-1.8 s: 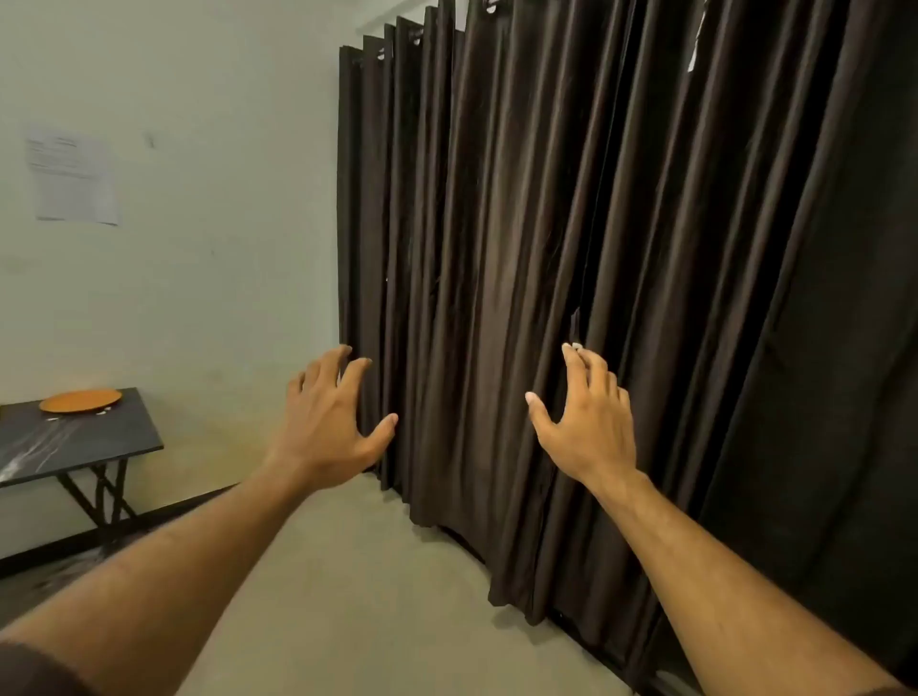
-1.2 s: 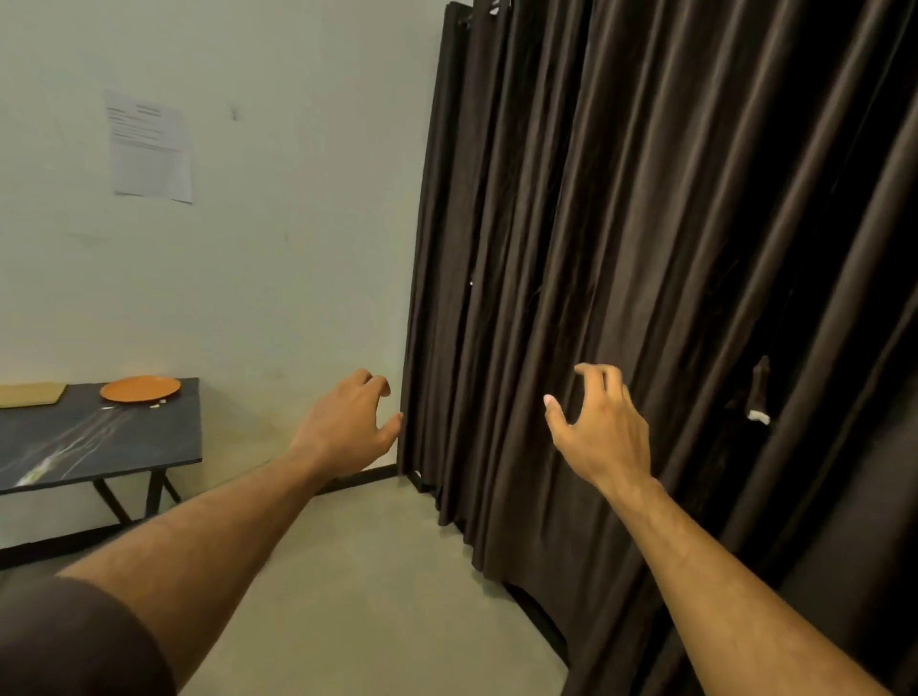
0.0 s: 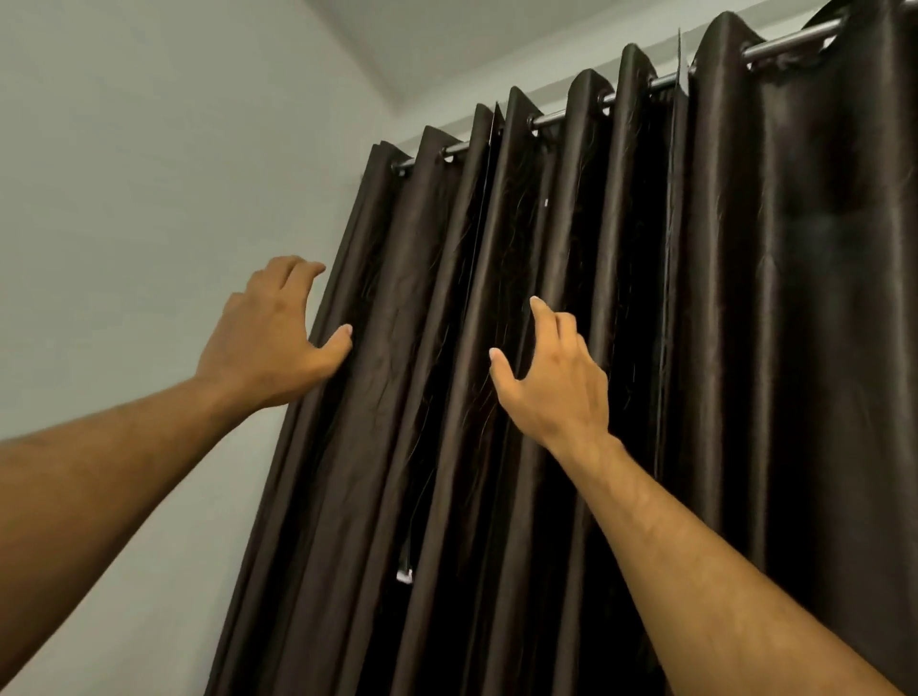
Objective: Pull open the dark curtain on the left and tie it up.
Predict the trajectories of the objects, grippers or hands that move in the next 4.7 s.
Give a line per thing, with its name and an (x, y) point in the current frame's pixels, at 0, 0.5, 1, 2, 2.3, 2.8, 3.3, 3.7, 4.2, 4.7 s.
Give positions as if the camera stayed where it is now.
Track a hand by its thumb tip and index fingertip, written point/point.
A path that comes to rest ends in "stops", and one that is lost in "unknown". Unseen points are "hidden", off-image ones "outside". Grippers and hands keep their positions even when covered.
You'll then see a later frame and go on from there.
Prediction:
dark brown curtain: (366, 409) (366, 409) (366, 409) (309, 319) (307, 317) (368, 324) (270, 290) (301, 307) (332, 375) (323, 431)
left hand: (351, 331)/(317, 274) (337, 315)/(319, 280) (310, 326)/(296, 316) (297, 357)/(307, 351) (308, 342)/(314, 334) (331, 359)/(330, 324) (305, 340)/(312, 324) (311, 364)/(311, 349) (296, 419)/(313, 428) (284, 482)/(286, 473)
right hand: (494, 347)/(539, 294) (436, 300)/(468, 264) (387, 318)/(411, 304) (317, 333)/(327, 301) (307, 331)/(323, 307) (408, 330)/(433, 317) (311, 309)/(320, 279) (307, 321)/(332, 305) (312, 408)/(324, 377) (273, 489)/(288, 477)

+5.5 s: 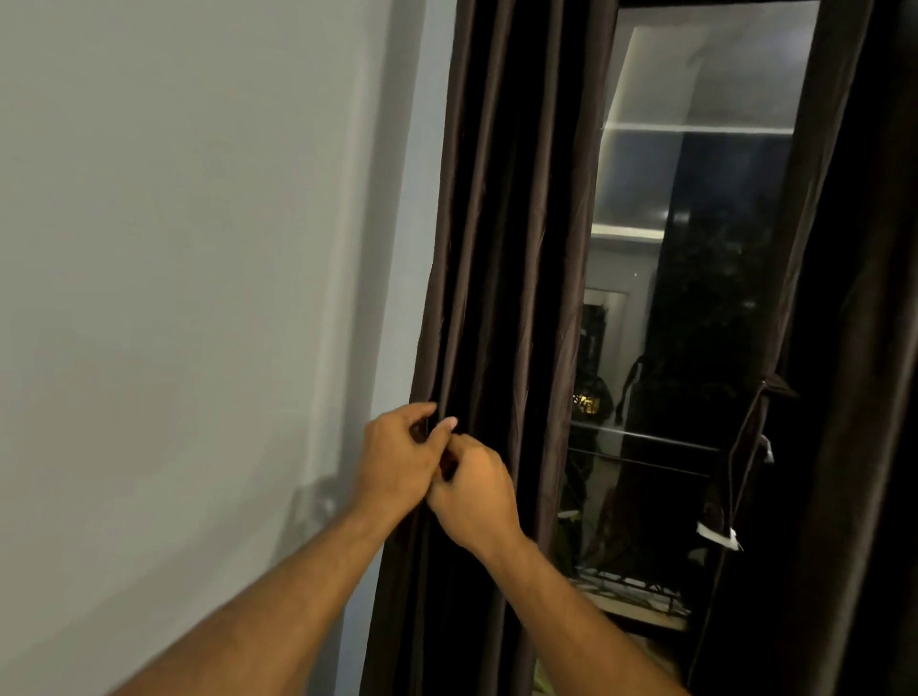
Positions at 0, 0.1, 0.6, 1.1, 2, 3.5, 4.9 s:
dark brown curtain: (495, 337) (489, 351) (493, 366) (478, 378) (497, 392) (483, 410) (495, 414)
left hand: (449, 415)/(435, 399) (427, 418)/(428, 402) (460, 427)/(452, 409) (457, 428)/(447, 392) (448, 479)/(440, 457) (467, 463)/(502, 476) (463, 517)/(469, 499)
right hand: (429, 459)/(425, 462) (450, 457)/(462, 432) (448, 475)/(448, 454) (492, 449)/(487, 440) (499, 459)/(505, 426) (496, 489)/(495, 506) (477, 512)/(464, 519)

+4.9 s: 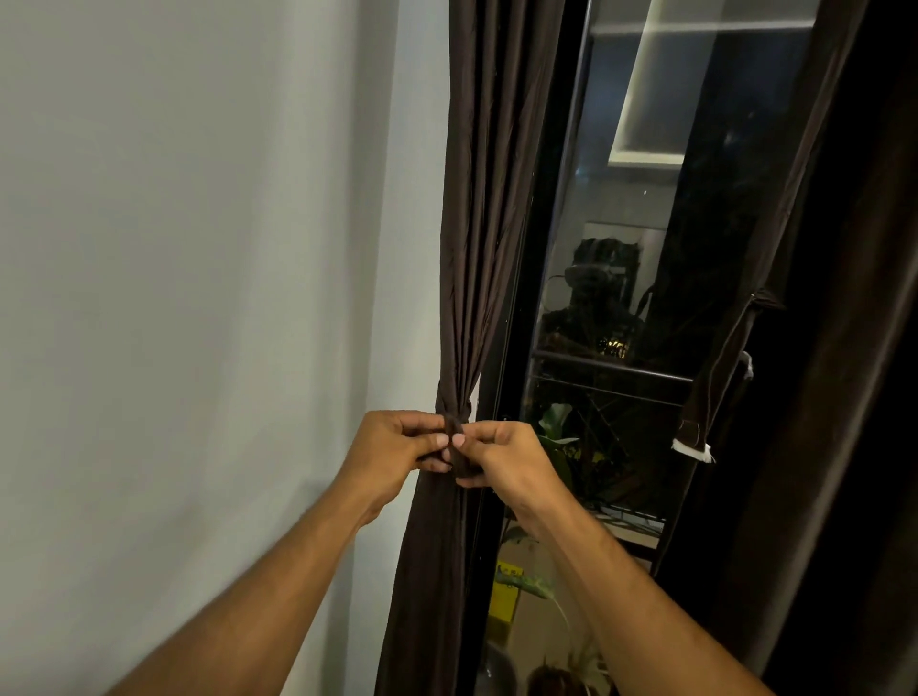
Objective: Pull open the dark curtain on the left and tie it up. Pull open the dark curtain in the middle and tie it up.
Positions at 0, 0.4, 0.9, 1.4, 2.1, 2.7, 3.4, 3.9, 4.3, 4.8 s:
dark brown curtain: (466, 337) (460, 346) (454, 352) (455, 350) (453, 366) (457, 367) outside stops
dark brown curtain: (825, 359) (825, 359) (825, 359) (825, 359) (825, 359) (825, 359) (825, 359) (825, 359) (825, 359) outside
left hand: (443, 438)/(450, 422) (416, 439)/(434, 445) (439, 428)/(429, 446) (429, 432)/(440, 430) (420, 433)/(421, 441) (396, 430)/(394, 433) (867, 401)/(854, 397) outside/(844, 188) outside/(816, 246) outside/(856, 143)
right hand: (456, 434)/(443, 440) (430, 456)/(433, 458) (438, 437)/(445, 435) (448, 435)/(461, 421) (453, 436)/(448, 446) (474, 423)/(467, 432) (891, 420)/(896, 424) outside outside outside

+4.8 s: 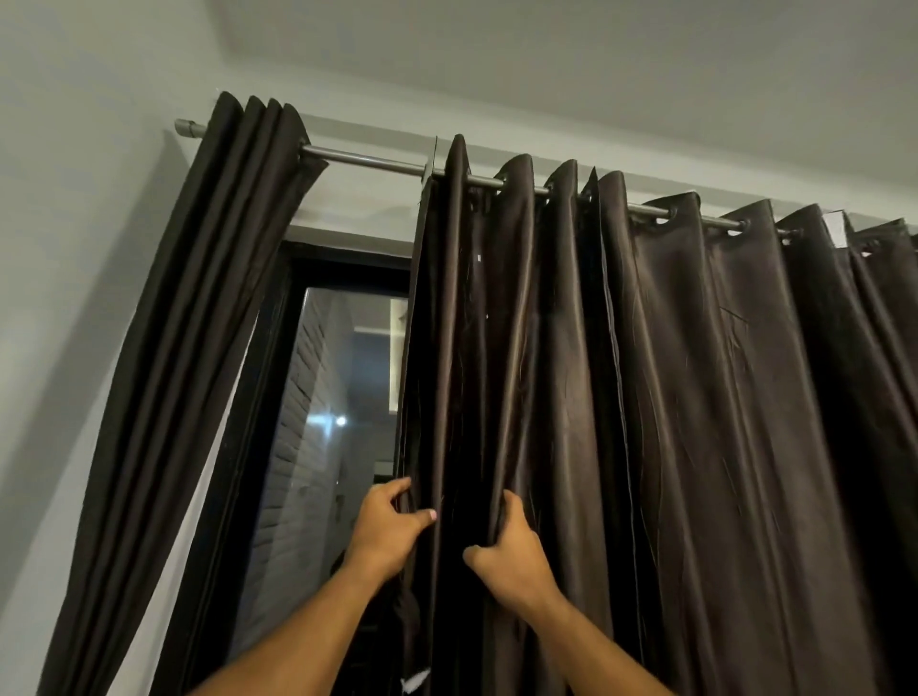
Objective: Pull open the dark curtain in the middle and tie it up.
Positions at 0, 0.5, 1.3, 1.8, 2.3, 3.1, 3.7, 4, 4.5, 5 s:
dark brown curtain: (502, 416) (494, 405) (478, 383) (474, 387) (478, 394) (481, 395) (496, 393) (484, 374) (422, 384) (400, 387)
left hand: (436, 516)/(408, 481) (405, 467)/(396, 436) (404, 401)/(385, 389) (408, 402)/(407, 395) (392, 427)/(393, 409) (378, 443)/(363, 388) (408, 425)/(417, 416) (376, 408)/(396, 408) (365, 420)/(384, 399) (352, 416)/(367, 384)
right hand: (463, 552)/(485, 495) (441, 490)/(442, 457) (384, 468)/(376, 449) (492, 385)/(559, 380) (513, 390)/(542, 384) (477, 439)/(478, 410) (538, 390)/(600, 377) (462, 390)/(477, 352) (446, 354)/(468, 331) (411, 385)/(418, 354)

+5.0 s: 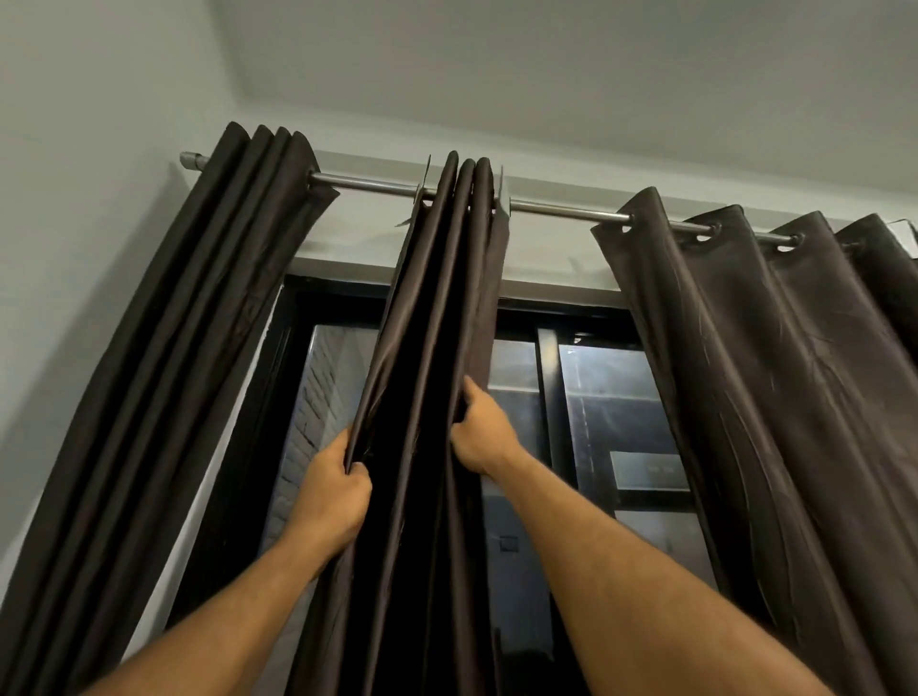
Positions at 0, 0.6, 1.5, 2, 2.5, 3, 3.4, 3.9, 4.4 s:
dark brown curtain: (423, 423) (414, 501) (423, 557) (421, 567) (424, 603) (415, 660) (414, 681) (425, 626) (415, 589)
left hand: (362, 463)/(381, 422) (384, 642)/(400, 607) outside outside outside outside outside outside outside
right hand: (436, 423)/(442, 385) (386, 542)/(437, 477) outside outside outside outside outside outside outside

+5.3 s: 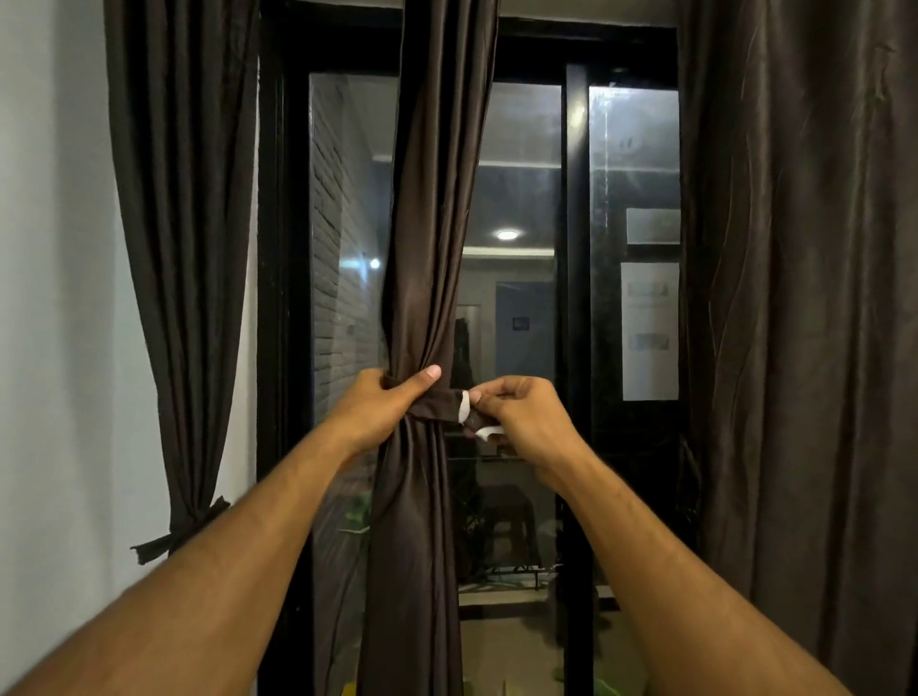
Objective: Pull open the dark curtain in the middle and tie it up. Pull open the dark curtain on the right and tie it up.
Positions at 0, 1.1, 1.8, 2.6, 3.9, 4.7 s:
dark brown curtain: (420, 344) (423, 368) (436, 362) (427, 369) (458, 340) (582, 61)
left hand: (444, 370)/(436, 387) (387, 449)/(426, 445) (399, 426)/(411, 440) (415, 408)/(418, 424) (416, 426)/(401, 435) (805, 245)/(747, 199)
right hand: (479, 396)/(469, 402) (399, 409)/(398, 429) (428, 429)/(428, 433) (427, 412)/(424, 412) (488, 404)/(496, 420) (883, 280)/outside

